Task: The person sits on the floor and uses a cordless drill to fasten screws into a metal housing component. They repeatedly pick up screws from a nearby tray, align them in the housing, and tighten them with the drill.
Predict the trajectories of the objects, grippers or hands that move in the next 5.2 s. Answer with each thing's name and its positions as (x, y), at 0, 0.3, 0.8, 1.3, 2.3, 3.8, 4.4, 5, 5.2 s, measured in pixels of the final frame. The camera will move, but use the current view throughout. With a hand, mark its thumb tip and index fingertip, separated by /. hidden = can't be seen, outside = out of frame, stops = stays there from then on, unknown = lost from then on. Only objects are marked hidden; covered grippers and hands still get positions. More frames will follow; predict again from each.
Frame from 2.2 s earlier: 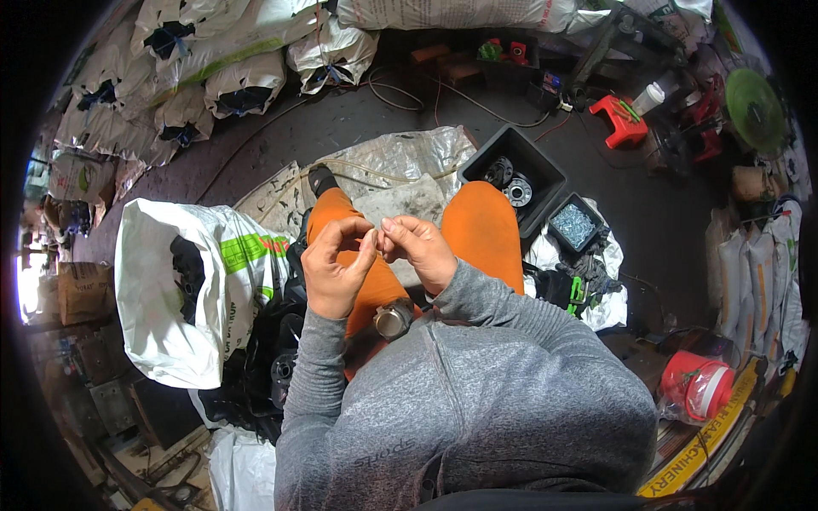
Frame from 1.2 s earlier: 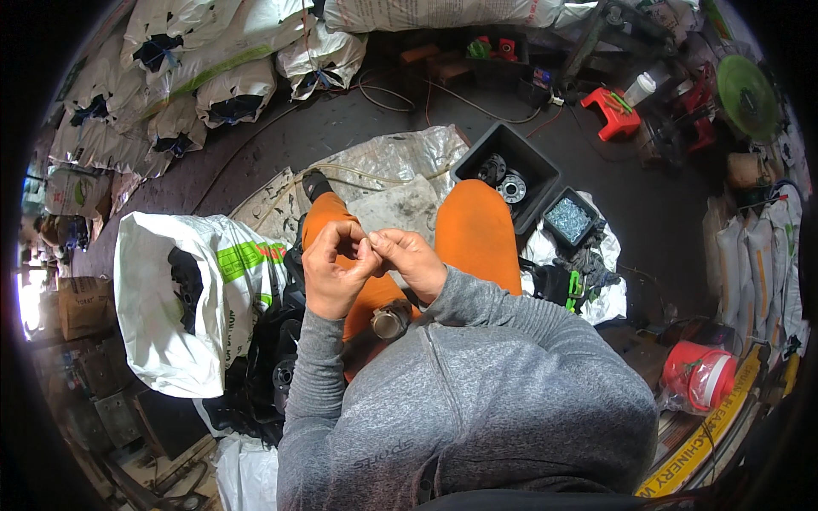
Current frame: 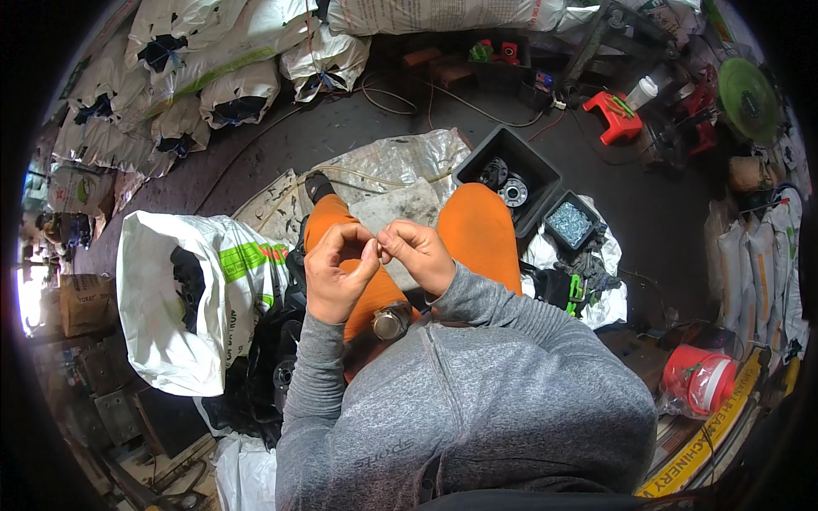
black square housing: hidden hidden hidden hidden hidden (372, 225) (390, 242) (400, 231) (400, 231)
round flange with holes: hidden hidden hidden hidden hidden hidden hidden (463, 166) (401, 237)
left hand: (373, 245)/(367, 239) (375, 250)/(369, 243) (378, 246)/(373, 239) (380, 244)/(378, 234) (168, 284)/(166, 278) (311, 193)/(321, 196) (362, 226)/(340, 217) (362, 252)/(354, 237) (392, 236)/(378, 218)
right hand: (381, 237)/(381, 256) (381, 243)/(381, 256) (389, 235)/(385, 259) (392, 235)/(387, 261) (416, 223)/(403, 229) (558, 220)/(559, 212) (490, 205)/(484, 198) (478, 176)/(475, 155) (415, 231)/(412, 213)

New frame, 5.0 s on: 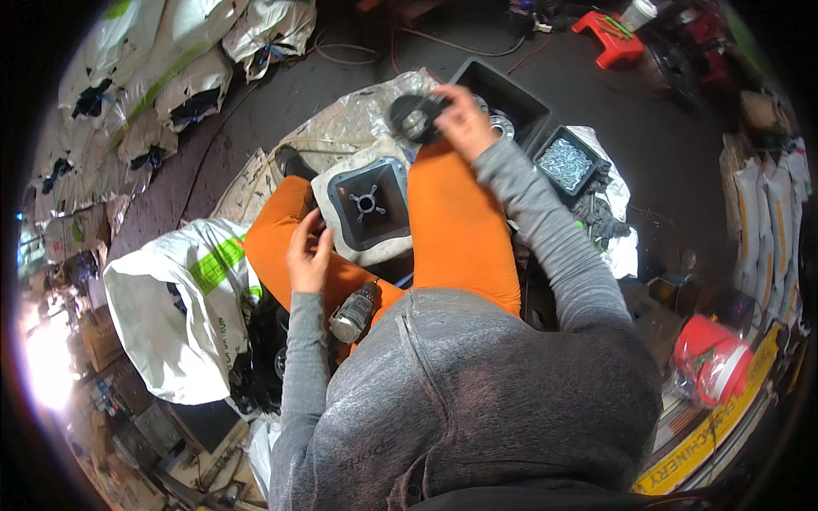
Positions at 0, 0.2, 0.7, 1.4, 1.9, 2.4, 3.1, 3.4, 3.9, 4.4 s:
round flange with holes: (418, 119) (367, 207) stops
left hand: (325, 234)/(316, 219) (359, 207)/(343, 189) (359, 200)/(344, 181) (317, 206)/(310, 187) (321, 204)/(315, 185) (323, 206)/(319, 188) (326, 206)/(325, 189) stops
right hand: (443, 124)/(435, 100) (384, 197)/(378, 177) (400, 207)/(395, 183) (553, 166)/(553, 161) (550, 162)/(549, 150) (548, 154)/(548, 149) (565, 162)/(560, 147) (567, 153)/(566, 143) (569, 153)/(571, 143) (584, 147)/(575, 143)

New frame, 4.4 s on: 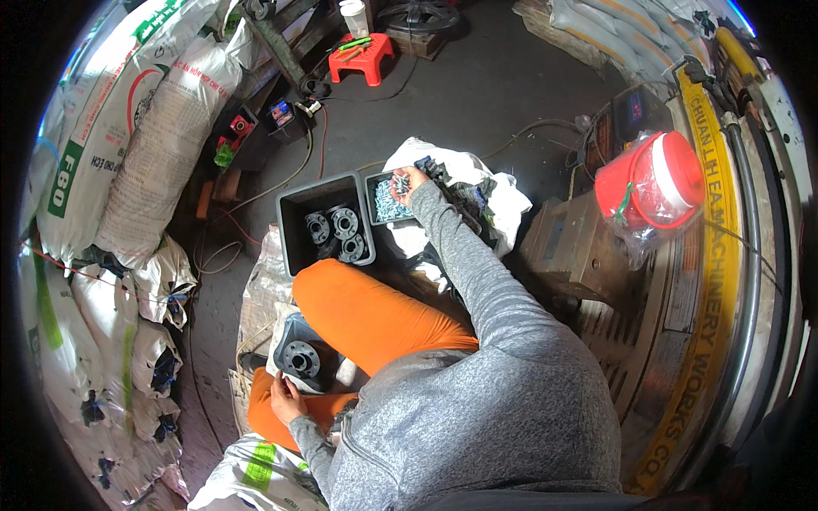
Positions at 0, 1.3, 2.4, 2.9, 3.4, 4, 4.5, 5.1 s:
cordless drill: (343, 419) (343, 419) (350, 438) (333, 455) (304, 454) (295, 440) (295, 444) (296, 456)
handful of silver screws: (401, 185) (399, 191) (323, 313) (322, 337) (319, 350) (320, 354) (321, 357) (330, 371)
left hand: (286, 379)/(279, 372) (287, 379)/(281, 373) (358, 458)/(338, 442) (356, 456)/(322, 446) (344, 452)/(293, 434) (337, 442)/(294, 420) (337, 444)/(294, 424) (334, 456)/(302, 440)
right hand: (402, 167)/(394, 172) (403, 183)/(394, 172) (303, 303)/(294, 307) (310, 330)/(301, 338) (303, 336)/(300, 348) (302, 339)/(302, 349) (302, 343)/(302, 352) (306, 362)/(309, 374)

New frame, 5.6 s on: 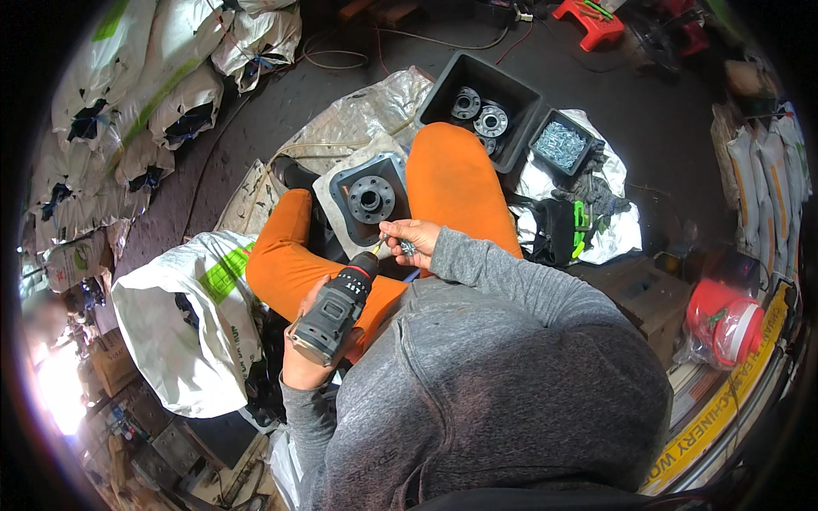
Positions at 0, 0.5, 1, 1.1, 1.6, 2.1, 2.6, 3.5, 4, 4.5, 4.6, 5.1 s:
cordless drill: (334, 310) (329, 304) (289, 310) (287, 312) (294, 312) (297, 310) (306, 286) (328, 268) (327, 259) (324, 263) (323, 266) (327, 258)
left hand: (359, 336)/(329, 284) (352, 324)/(325, 283) (312, 317)/(301, 311) (312, 318)/(300, 312) (316, 317)/(304, 312) (323, 314)/(305, 304) (334, 298)/(320, 287) (350, 282)/(336, 262) (348, 277)/(336, 261) (343, 282)/(332, 266) (342, 284)/(332, 269) (346, 278)/(337, 261)
right hand: (382, 224)/(382, 236) (377, 222)/(375, 237) (367, 207)/(362, 196) (367, 209)/(362, 199) (360, 198)/(367, 192) (369, 165)/(381, 165) (392, 197)/(395, 198) (387, 209)/(389, 212) (382, 213)/(389, 209) stops

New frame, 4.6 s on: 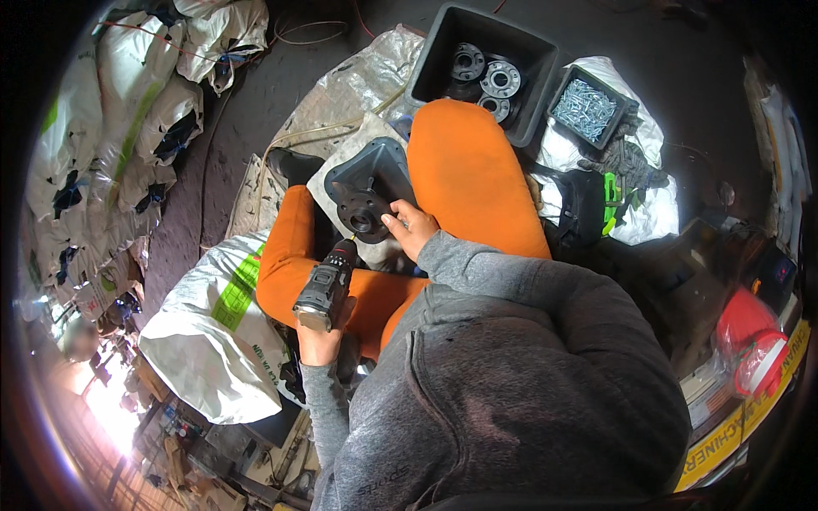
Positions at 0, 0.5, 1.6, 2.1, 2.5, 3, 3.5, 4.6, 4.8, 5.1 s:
cordless drill: (325, 287) (327, 280) (331, 238) (312, 290) (350, 314) (383, 322) (383, 322) (383, 322) (383, 322) (383, 311)
black square housing: (369, 181) (369, 181) (376, 177) (365, 189) (372, 194) (375, 192) (372, 189) (370, 197) stops
round flange with holes: (366, 217) (366, 216) (370, 191) (355, 190) (361, 197) (365, 194) (372, 197) (361, 202) (356, 206) (356, 206)
handful of silver screws: hidden hidden hidden hidden hidden hidden hidden hidden (423, 195) (406, 222)
left hand: (348, 302)/(335, 286) (350, 296)/(338, 280) (358, 253)/(341, 234) (336, 297)/(323, 283) (374, 321)/(347, 300) (359, 257)/(308, 210) (390, 214)/(358, 169) (375, 235)/(322, 186) (358, 327)/(348, 295) (390, 332)/(364, 301)
right hand: (383, 219)/(390, 207) (385, 214)/(393, 204) (387, 184)/(397, 180) (370, 179)/(380, 172) (379, 182)/(386, 179) (392, 172)/(389, 175) (390, 176)/(384, 167) (393, 167)/(388, 164) (411, 166)/(393, 176) (398, 205)/(380, 205)

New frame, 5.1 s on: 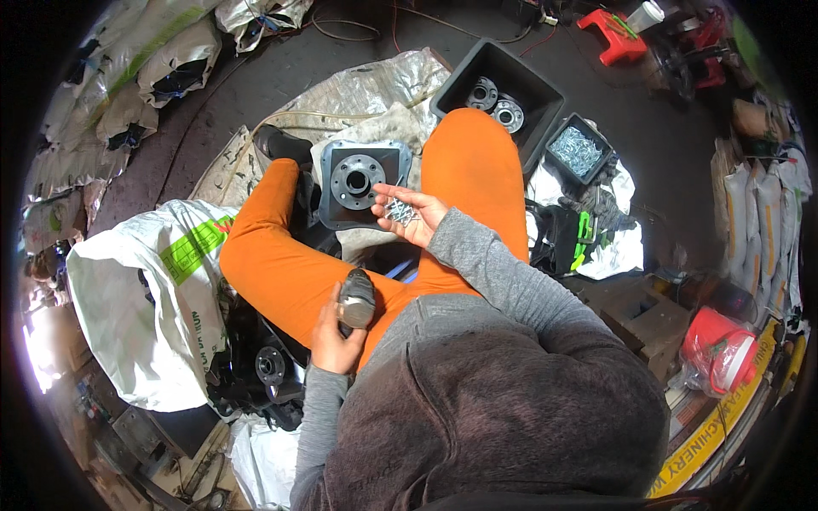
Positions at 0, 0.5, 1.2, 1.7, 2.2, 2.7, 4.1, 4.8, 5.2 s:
cordless drill: (355, 301) (323, 296) (391, 188) (319, 259) (311, 303) (336, 304) (334, 217) (306, 229) (330, 275)
round flange with holes: (358, 181) (358, 181) (358, 181) (358, 181) (358, 181) (358, 181) (344, 194) (348, 186) (360, 181)
handful of silver screws: (400, 212) (406, 258) (462, 267) (434, 241) (420, 243) (404, 251) hidden hidden (401, 218)
left hand: (357, 328)/(335, 288) (346, 317)/(333, 299) (408, 204)/(398, 196) (335, 293)/(327, 271) (335, 331)/(324, 308) (351, 333)/(336, 284) (332, 245)/(338, 201) (325, 266)/(315, 247) (350, 307)/(343, 288)
right hand: (398, 192)/(377, 190) (385, 244)/(371, 248) (450, 242)/(425, 244) (427, 200)/(401, 217) (396, 213)/(388, 216) (383, 220)/(381, 226) (363, 190)/(365, 195) (377, 183)/(373, 183) (400, 196)/(374, 194)

